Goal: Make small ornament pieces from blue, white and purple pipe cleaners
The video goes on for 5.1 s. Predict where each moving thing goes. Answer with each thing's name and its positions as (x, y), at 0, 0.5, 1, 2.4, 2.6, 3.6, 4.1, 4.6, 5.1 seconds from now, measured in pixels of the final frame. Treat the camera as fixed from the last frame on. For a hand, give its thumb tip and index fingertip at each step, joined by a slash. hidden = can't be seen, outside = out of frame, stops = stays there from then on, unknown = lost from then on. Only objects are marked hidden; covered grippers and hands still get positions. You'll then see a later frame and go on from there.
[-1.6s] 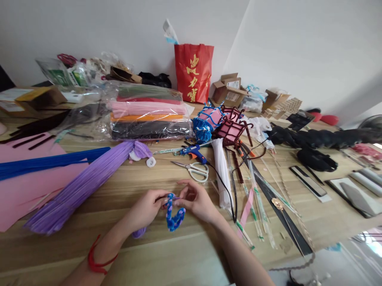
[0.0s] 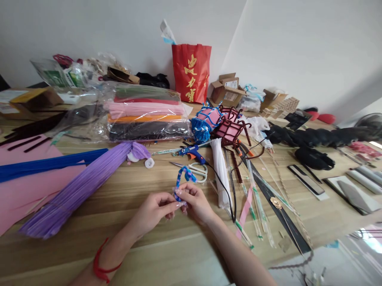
blue and purple twisted pipe cleaner strand: (182, 176) (182, 182) (180, 191) (172, 199) (175, 200) (166, 225) (178, 211) (174, 218) (169, 229)
left hand: (182, 204)/(179, 213) (184, 217)/(179, 226) (184, 210)/(179, 223) (157, 177)/(158, 177) (162, 180)/(164, 181) (175, 197)/(173, 201) (176, 196)/(175, 194) (170, 191)/(171, 197) (172, 194)/(171, 206)
right hand: (178, 191)/(179, 195) (180, 188)/(179, 196) (177, 193)/(186, 197) (170, 205)/(180, 215) (176, 195)/(181, 200) (188, 187)/(183, 181) (183, 193)/(175, 186) (177, 198)/(175, 194) (173, 205)/(174, 206)

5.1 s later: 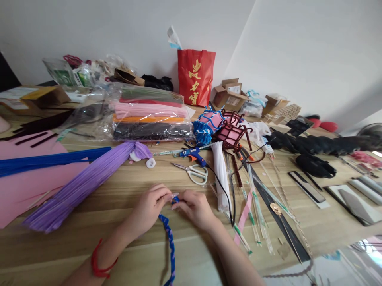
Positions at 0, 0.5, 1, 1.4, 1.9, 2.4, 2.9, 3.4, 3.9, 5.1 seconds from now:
blue and purple twisted pipe cleaner strand: (168, 229) (181, 224) (166, 230) (165, 225) (172, 225) (164, 225) (165, 224) (164, 232) (164, 236) (187, 214)
left hand: (173, 194)/(171, 206) (171, 188)/(175, 192) (171, 191)/(175, 187) (168, 192)/(172, 191) (172, 193)/(171, 198) (171, 191)/(168, 194) (171, 192)/(171, 198) (174, 199)/(168, 201) (174, 197)/(178, 195) (172, 190)/(174, 192)
right hand: (173, 205)/(174, 207) (168, 206)/(166, 209) (168, 201)/(167, 213) (171, 200)/(167, 210) (174, 194)/(171, 195) (173, 201)/(165, 191) (173, 201)/(164, 194) (169, 205)/(164, 205) (171, 203)/(164, 214) (173, 203)/(165, 209)

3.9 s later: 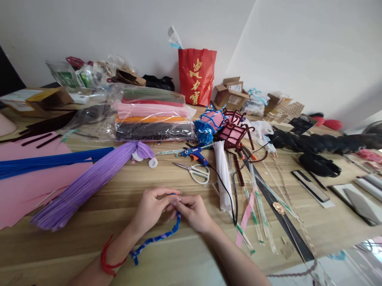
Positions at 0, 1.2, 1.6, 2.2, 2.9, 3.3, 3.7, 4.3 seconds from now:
blue and purple twisted pipe cleaner strand: (167, 234) (190, 213) (195, 208) (183, 187) (190, 190) (192, 178) (186, 176) (184, 180)
left hand: (177, 196)/(180, 195) (174, 189)/(176, 191) (175, 189)/(180, 197) (167, 182)/(169, 187) (181, 194)/(182, 203) (182, 194)/(185, 200) (189, 202)/(187, 208) (187, 203)/(184, 217)
right hand: (174, 202)/(167, 213) (176, 202)/(168, 208) (179, 198)/(173, 204) (176, 197)/(176, 195) (188, 189)/(185, 189) (189, 187)/(189, 192) (185, 188)/(188, 193) (185, 191)/(184, 191)

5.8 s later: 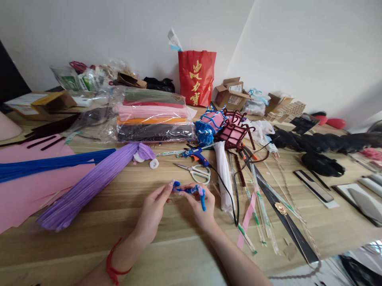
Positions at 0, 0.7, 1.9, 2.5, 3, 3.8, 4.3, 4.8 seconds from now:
blue and purple twisted pipe cleaner strand: (192, 190) (190, 192) (191, 198) (190, 200) (187, 188) (188, 187) (180, 192) (182, 190)
left hand: (173, 186)/(176, 182) (174, 193)/(171, 204) (180, 194)/(184, 197) (175, 193)/(175, 201) (177, 195)/(182, 201) (176, 191)/(175, 199) (175, 195)/(169, 208) (174, 187)/(177, 190)
right hand: (180, 194)/(186, 189) (182, 199)/(180, 197) (180, 200)/(185, 197) (180, 203)/(185, 202) (183, 197)/(183, 191) (185, 188)/(184, 186) (181, 195)/(181, 191) (180, 195)/(181, 191)

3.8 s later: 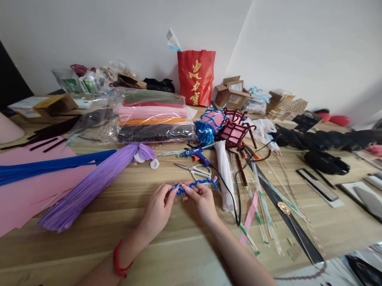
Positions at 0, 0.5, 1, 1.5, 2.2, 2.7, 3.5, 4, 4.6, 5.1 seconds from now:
blue and purple twisted pipe cleaner strand: (189, 187) (181, 192) (183, 190) (180, 189) (181, 202) (180, 191) (175, 197) (177, 188) (173, 191) (175, 198)
left hand: (177, 191)/(175, 199) (176, 195)/(170, 208) (175, 187)/(178, 190) (172, 186)/(174, 189) (181, 207)/(182, 216) (178, 191)/(178, 195) (173, 191)/(171, 203) (174, 187)/(175, 185) (169, 188)/(172, 188) (174, 190)/(181, 193)
right hand: (186, 188)/(184, 186) (181, 195)/(181, 191) (180, 195)/(181, 191) (182, 189)/(181, 187) (180, 195)/(179, 196) (184, 190)/(182, 189) (179, 198)/(176, 197) (182, 191)/(180, 186) (180, 193)/(178, 193) (178, 199)/(177, 196)

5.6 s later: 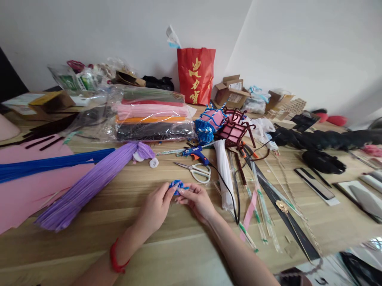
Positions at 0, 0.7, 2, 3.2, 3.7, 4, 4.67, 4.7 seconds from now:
blue and purple twisted pipe cleaner strand: (177, 188) (174, 198) (175, 189) (176, 211) (176, 205) (177, 202) (176, 188) (177, 188)
left hand: (174, 189)/(175, 194) (173, 191)/(178, 192) (172, 186)/(172, 186) (176, 198)/(185, 197) (174, 191)/(176, 195) (172, 190)/(173, 197) (172, 186)/(169, 197) (171, 185)/(169, 196)
right hand: (181, 191)/(180, 188) (176, 201)/(176, 198) (181, 192)/(182, 187) (184, 195)/(181, 203) (181, 202)/(178, 202) (178, 203)/(176, 203) (181, 199)/(173, 192) (181, 199)/(174, 191)

